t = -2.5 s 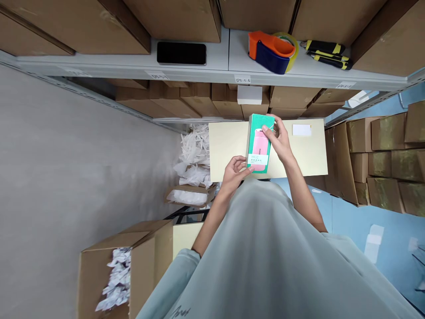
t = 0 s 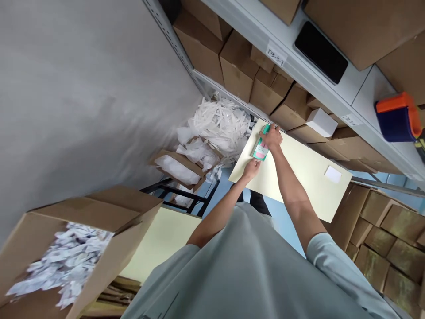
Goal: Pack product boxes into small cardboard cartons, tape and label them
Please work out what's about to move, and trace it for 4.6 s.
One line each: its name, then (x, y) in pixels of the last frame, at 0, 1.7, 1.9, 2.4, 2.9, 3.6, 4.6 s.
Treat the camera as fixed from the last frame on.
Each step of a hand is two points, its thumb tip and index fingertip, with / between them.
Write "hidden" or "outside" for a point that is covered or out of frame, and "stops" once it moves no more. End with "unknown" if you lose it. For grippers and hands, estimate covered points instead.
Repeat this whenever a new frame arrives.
small cardboard carton: hidden outside outside outside outside (292, 259) (329, 194)
left hand: (263, 159)/(259, 163) outside outside outside outside (256, 282)/(248, 256) (322, 181)/(318, 174)

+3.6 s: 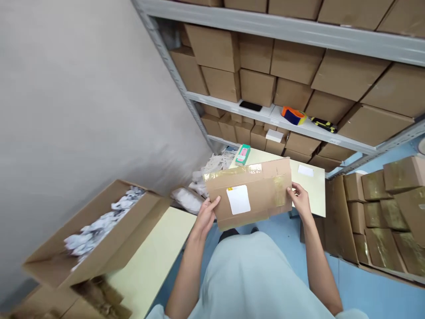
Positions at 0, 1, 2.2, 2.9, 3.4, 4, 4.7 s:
small cardboard carton: (250, 192) (279, 148) (283, 148) (284, 141) (281, 145) (277, 149) (278, 145)
left hand: (219, 197)/(219, 194) (267, 151)/(265, 148) (275, 163)/(271, 157) (272, 157)/(270, 139) (272, 153)/(269, 148) (268, 153)/(264, 150) (267, 152)/(262, 149)
right hand: (287, 188)/(286, 184) (290, 173)/(295, 178) (285, 171)/(287, 165) (289, 162)/(299, 149) (289, 158)/(295, 160) (290, 162)/(291, 164) (290, 157)/(290, 160)

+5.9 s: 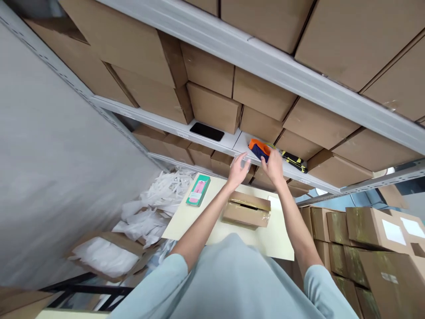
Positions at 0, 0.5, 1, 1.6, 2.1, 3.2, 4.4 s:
orange and blue tape dispenser: (260, 150) (261, 156) (259, 192) (258, 207) (263, 215) (258, 207) (284, 215)
left hand: (248, 161)/(248, 154) (253, 173)/(251, 169) (249, 203)/(250, 200) (261, 196)/(256, 196) (260, 210)/(265, 214) (225, 200)/(223, 201) (233, 224)/(242, 194)
right hand: (263, 159)/(267, 151) (258, 164)/(261, 160) (251, 201)/(248, 195) (252, 223)/(252, 212) (256, 230)/(255, 224) (255, 212)/(263, 211) (280, 220)/(288, 224)

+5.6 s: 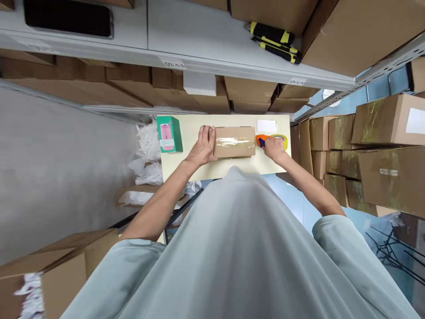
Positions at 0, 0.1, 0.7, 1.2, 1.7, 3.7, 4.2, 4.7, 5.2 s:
small cardboard carton: (234, 142) (234, 142) (221, 148) (221, 148) (221, 148) (216, 149) (210, 139) (217, 146) (202, 163)
orange and blue tape dispenser: (271, 142) (271, 141) (236, 77) (184, 19) (191, 24) stops
left hand: (221, 160)/(216, 128) (219, 161)/(215, 126) (226, 131)/(215, 89) (211, 102)/(199, 62) (189, 148)/(183, 138) unknown
right hand: (262, 148)/(266, 145) (263, 147)/(266, 145) (241, 96)/(244, 87) (199, 41)/(201, 31) (239, 127)/(250, 109) (237, 145)/(242, 146) (248, 150)/(244, 147) (228, 156)/(240, 145) (235, 157)/(240, 158)

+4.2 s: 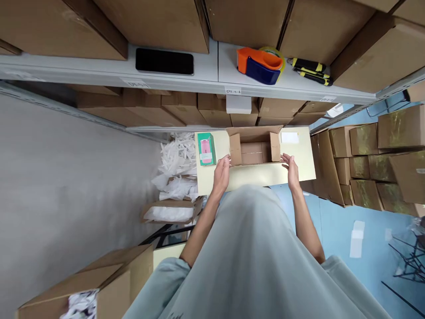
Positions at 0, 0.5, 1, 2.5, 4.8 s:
small cardboard carton: (254, 148) (254, 154) (246, 169) outside outside
left hand: (225, 157)/(230, 155) (245, 166)/(230, 157) (226, 193)/(226, 192) outside outside
right hand: (291, 155)/(280, 154) (266, 163)/(274, 153) (275, 162)/(277, 164) (151, 310)/(163, 288) outside

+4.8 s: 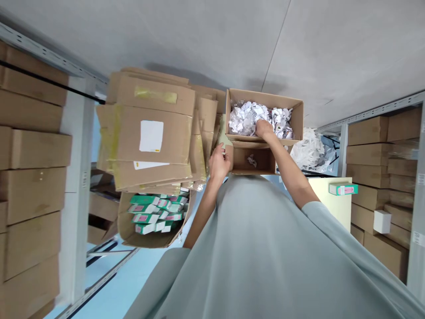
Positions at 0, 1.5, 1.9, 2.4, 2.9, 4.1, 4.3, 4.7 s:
small cardboard carton: (251, 158) (252, 156) (252, 156) (253, 159) (267, 177) (349, 239) stops
crumpled paper wad: (252, 160) (252, 160) (252, 160) (252, 160) (265, 180) (340, 239) (342, 236) (343, 232)
crumpled paper wad: hidden (266, 162) (266, 162) (266, 162) (279, 180) (345, 250) (346, 248) (347, 245)
crumpled white paper wad: hidden (277, 118) (251, 152) (249, 156) (264, 173) (347, 236) (348, 234) (346, 228)
left hand: (226, 155)/(224, 143) (227, 158)/(225, 147) (231, 159)/(227, 150) (229, 164)/(224, 155) (241, 177)/(241, 168) (342, 220)/(343, 216) (345, 217)/(345, 214) (339, 203)/(341, 191)
right hand: (257, 133)/(255, 129) (275, 123)/(278, 116) (254, 159)/(256, 148) (274, 165)/(276, 167) (290, 193)/(288, 194) (350, 262)/(346, 262) (349, 258)/(346, 260) (357, 260)/(351, 261)

